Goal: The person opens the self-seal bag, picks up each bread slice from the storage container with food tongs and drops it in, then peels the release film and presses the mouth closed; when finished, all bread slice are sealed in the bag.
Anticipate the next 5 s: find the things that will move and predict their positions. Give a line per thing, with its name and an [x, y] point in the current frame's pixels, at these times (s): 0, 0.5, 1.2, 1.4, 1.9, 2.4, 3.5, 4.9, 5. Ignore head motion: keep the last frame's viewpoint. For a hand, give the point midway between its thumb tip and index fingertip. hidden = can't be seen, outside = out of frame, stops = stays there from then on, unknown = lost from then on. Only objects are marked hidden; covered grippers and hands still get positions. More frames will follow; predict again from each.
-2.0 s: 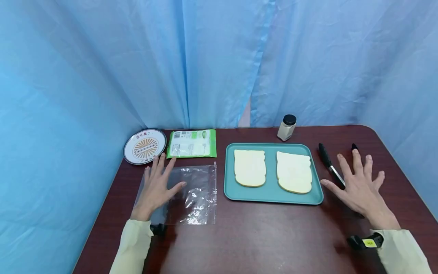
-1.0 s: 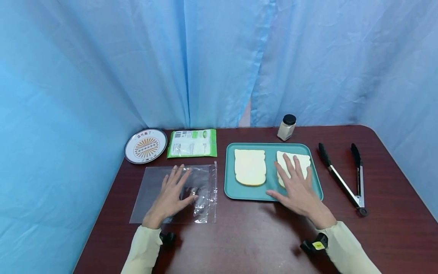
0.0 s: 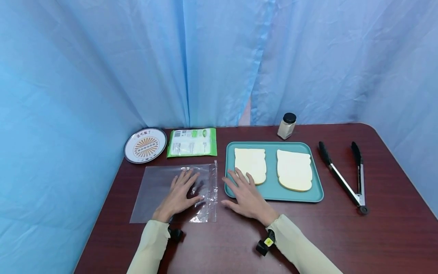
left hand: [205, 185] [206, 185] [204, 186] [204, 188] [204, 189] [201, 186] [197, 183] [195, 179] [195, 180]
right hand: [226, 188] [216, 190] [213, 191] stops

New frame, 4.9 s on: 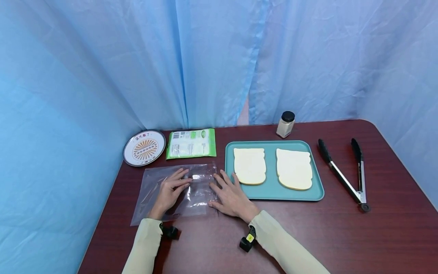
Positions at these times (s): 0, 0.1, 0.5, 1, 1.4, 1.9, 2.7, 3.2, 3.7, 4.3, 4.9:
metal tongs with black tips: [348, 174] [348, 174] [348, 174] [348, 174] [348, 174] [348, 174] [348, 174] [347, 172] [348, 172] [349, 173] [351, 183]

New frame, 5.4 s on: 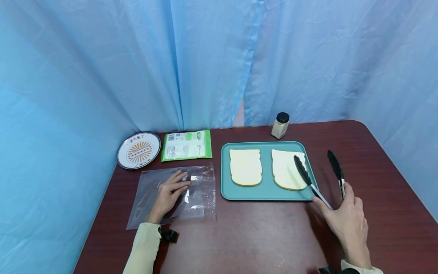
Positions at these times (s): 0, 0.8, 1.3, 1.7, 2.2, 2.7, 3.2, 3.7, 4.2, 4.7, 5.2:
metal tongs with black tips: [330, 193] [306, 210] [302, 208] [301, 207] [300, 206] [299, 205] [301, 205] [305, 205] [305, 204] [312, 203] [309, 202]
white bread slice: [289, 170] [289, 170] [289, 170] [289, 170] [289, 170] [288, 168] [288, 169] [290, 166] [288, 166] [290, 163] [282, 163]
right hand: [333, 188] [311, 209] [305, 210] [303, 209] [302, 209] [303, 205] [304, 206] [307, 205] [308, 205] [315, 203] [313, 204]

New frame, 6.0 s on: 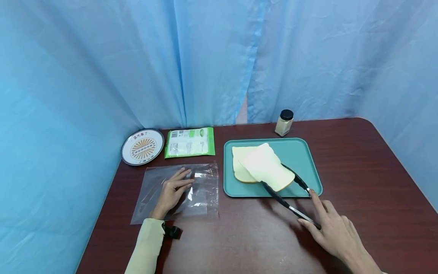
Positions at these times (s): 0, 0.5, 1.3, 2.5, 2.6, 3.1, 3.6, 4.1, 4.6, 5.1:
metal tongs with black tips: [302, 201] [287, 205] [271, 202] [258, 198] [257, 197] [249, 196] [243, 195] [239, 194] [235, 194] [231, 193]
white bread slice: [267, 167] [248, 182] [230, 189] [218, 192] [216, 192] [210, 192] [203, 191] [200, 192] [196, 192] [192, 192]
right hand: [306, 202] [292, 206] [277, 203] [263, 198] [262, 198] [255, 196] [248, 195] [244, 194] [240, 193] [236, 192]

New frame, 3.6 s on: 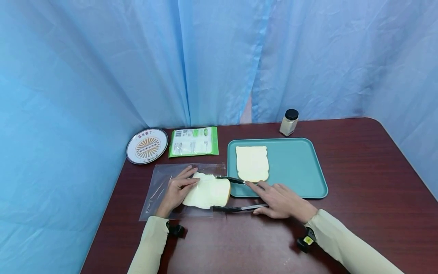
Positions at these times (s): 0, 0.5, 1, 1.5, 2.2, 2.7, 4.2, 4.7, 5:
metal tongs with black tips: [246, 195] [242, 194] [238, 194] [234, 193] [230, 192] [228, 192] [225, 190] stops
white bread slice: [207, 191] [203, 192] [199, 192] [196, 192] [193, 193] [192, 192] [190, 187] stops
right hand: [252, 195] [248, 194] [243, 194] [240, 192] [236, 192] [233, 191] [230, 188] stops

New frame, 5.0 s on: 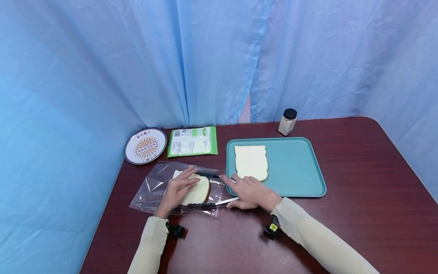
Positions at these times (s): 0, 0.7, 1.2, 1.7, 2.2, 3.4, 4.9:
metal tongs with black tips: [221, 190] [222, 187] [222, 187] [224, 188] [226, 187] [281, 194] [265, 195]
right hand: [227, 190] [227, 186] [227, 187] [229, 187] [231, 187] [286, 195] [272, 198]

